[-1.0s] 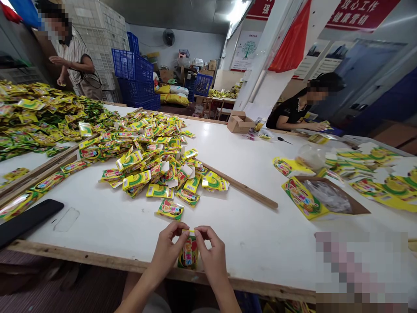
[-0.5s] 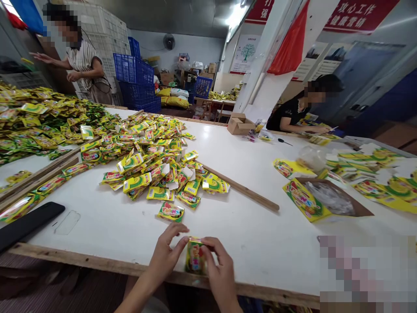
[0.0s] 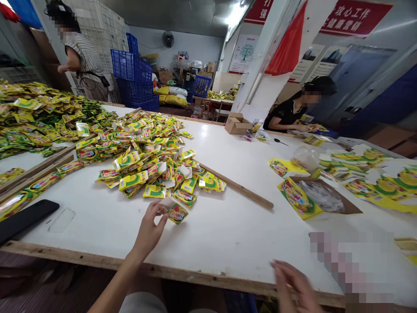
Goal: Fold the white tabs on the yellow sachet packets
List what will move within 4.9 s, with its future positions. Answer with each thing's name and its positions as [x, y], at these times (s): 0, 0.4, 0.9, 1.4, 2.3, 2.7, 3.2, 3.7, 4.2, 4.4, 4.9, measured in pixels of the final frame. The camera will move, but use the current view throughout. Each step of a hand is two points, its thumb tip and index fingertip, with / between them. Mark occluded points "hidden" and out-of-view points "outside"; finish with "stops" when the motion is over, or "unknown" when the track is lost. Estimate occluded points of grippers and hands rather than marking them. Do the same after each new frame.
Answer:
yellow sachet packet: [175, 211] [184, 248] [185, 248] [183, 247] hidden hidden hidden hidden hidden hidden hidden
yellow sachet packet: [154, 191] [154, 191] [154, 191] [154, 191] [158, 193] [161, 205] [185, 247] [182, 247] [182, 248] [182, 248] [250, 272]
left hand: [167, 213]/[168, 214] [181, 234]/[183, 228] [181, 235]/[186, 229] [186, 230]/[187, 229] [158, 200]/[158, 188] [163, 204]/[162, 198] [181, 240]/[183, 225] [180, 234]/[182, 224] [183, 232]/[185, 230] [184, 231]/[185, 231] [161, 205]/[160, 193]
right hand: [278, 270]/[275, 264] [194, 238]/[192, 232] [193, 233]/[191, 229] [192, 229]/[189, 231] unknown

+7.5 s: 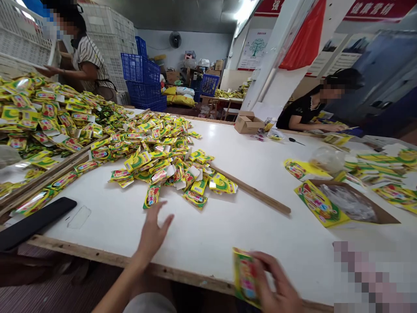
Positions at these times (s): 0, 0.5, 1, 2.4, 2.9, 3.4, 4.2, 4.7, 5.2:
yellow sachet packet: [152, 197] [181, 229] [198, 255] [234, 268] hidden hidden hidden hidden hidden
yellow sachet packet: [161, 176] [161, 176] [161, 176] [161, 176] [181, 204] [210, 265] [205, 257] [231, 265] hidden
left hand: [171, 214]/[168, 203] [183, 234]/[173, 215] [197, 241]/[204, 237] [185, 217]/[185, 209] [177, 201]/[172, 189] [199, 245]/[201, 235] [199, 235]/[200, 234] [195, 228]/[198, 224] [188, 203]/[189, 203]
right hand: [255, 264]/[252, 259] [228, 253]/[228, 246] [205, 242]/[201, 239] [248, 261]/[244, 256] unknown

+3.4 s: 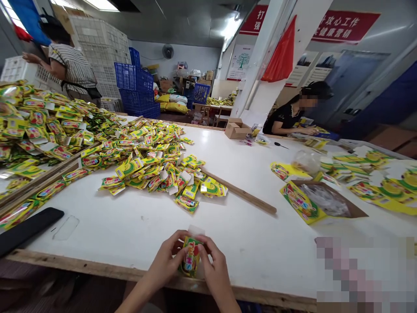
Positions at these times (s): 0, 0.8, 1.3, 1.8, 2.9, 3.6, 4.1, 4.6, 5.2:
yellow sachet packet: [190, 256] [185, 248] [206, 253] hidden hidden hidden hidden hidden hidden
yellow sachet packet: [187, 203] [187, 203] [187, 203] [190, 207] [191, 255] [190, 257] [242, 275] hidden hidden
yellow sachet packet: [130, 169] [130, 169] [130, 169] [130, 169] [130, 169] [130, 169] [130, 169] [144, 205] [191, 255]
left hand: [189, 247]/[191, 237] [190, 237]/[190, 236] [185, 231]/[189, 227] [180, 207]/[180, 206] [188, 241]/[189, 232] [191, 237]/[192, 238] [166, 221]/[167, 211] [147, 205]/[142, 201] [190, 248]/[187, 229]
right hand: [198, 245]/[195, 237] [194, 238]/[192, 237] [225, 254]/[220, 251] unknown

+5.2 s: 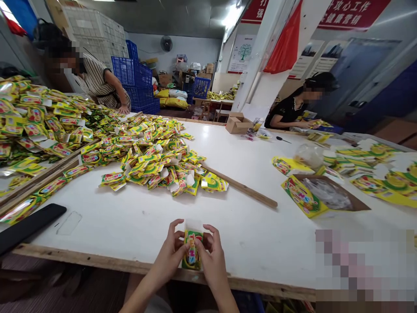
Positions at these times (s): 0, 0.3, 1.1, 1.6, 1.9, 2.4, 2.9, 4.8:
yellow sachet packet: [192, 249] [192, 249] [191, 246] [242, 266] hidden hidden hidden hidden
yellow sachet packet: hidden hidden hidden hidden [181, 180] [192, 247] [187, 249] hidden
left hand: [192, 242]/[188, 223] [192, 243]/[193, 231] [193, 230]/[194, 231] [186, 211]/[188, 204] [187, 190]/[185, 175] [192, 241]/[189, 231] [186, 234]/[186, 226] [159, 185]/[154, 174]
right hand: [198, 237]/[203, 226] [200, 237]/[198, 229] [197, 228]/[195, 233] [232, 249]/[229, 248] unknown

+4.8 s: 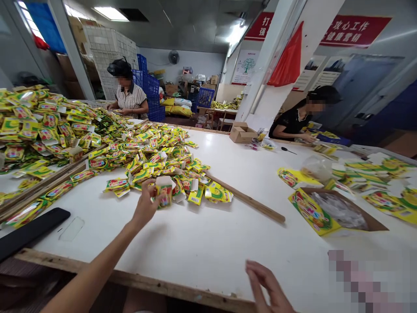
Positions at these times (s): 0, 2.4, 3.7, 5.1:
long wooden stick: [244, 197] [244, 197] [259, 201] [244, 209]
heap of yellow sachet packets: [168, 176] [168, 176] [170, 210] [177, 217]
left hand: [163, 194]/[158, 182] [136, 195]/[137, 190] [132, 189]/[131, 185] [150, 187]/[151, 178]

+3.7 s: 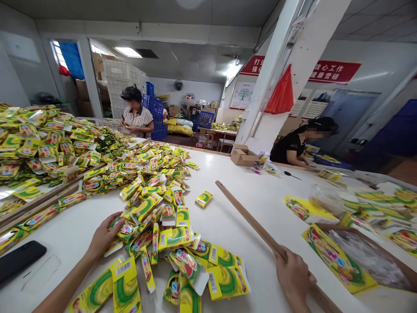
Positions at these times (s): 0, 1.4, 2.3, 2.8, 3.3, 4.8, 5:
yellow sachet packet: hidden hidden [157, 307] outside outside hidden hidden
long wooden stick: [270, 242] [253, 250] [267, 266] stops
heap of yellow sachet packets: [166, 248] [174, 259] [176, 262] stops
left hand: [124, 219]/[124, 213] [145, 218]/[147, 206] outside/[171, 301] outside/[225, 304] outside/[225, 307] outside outside
right hand: [279, 251]/[279, 248] [256, 252]/[256, 247] outside outside outside outside outside

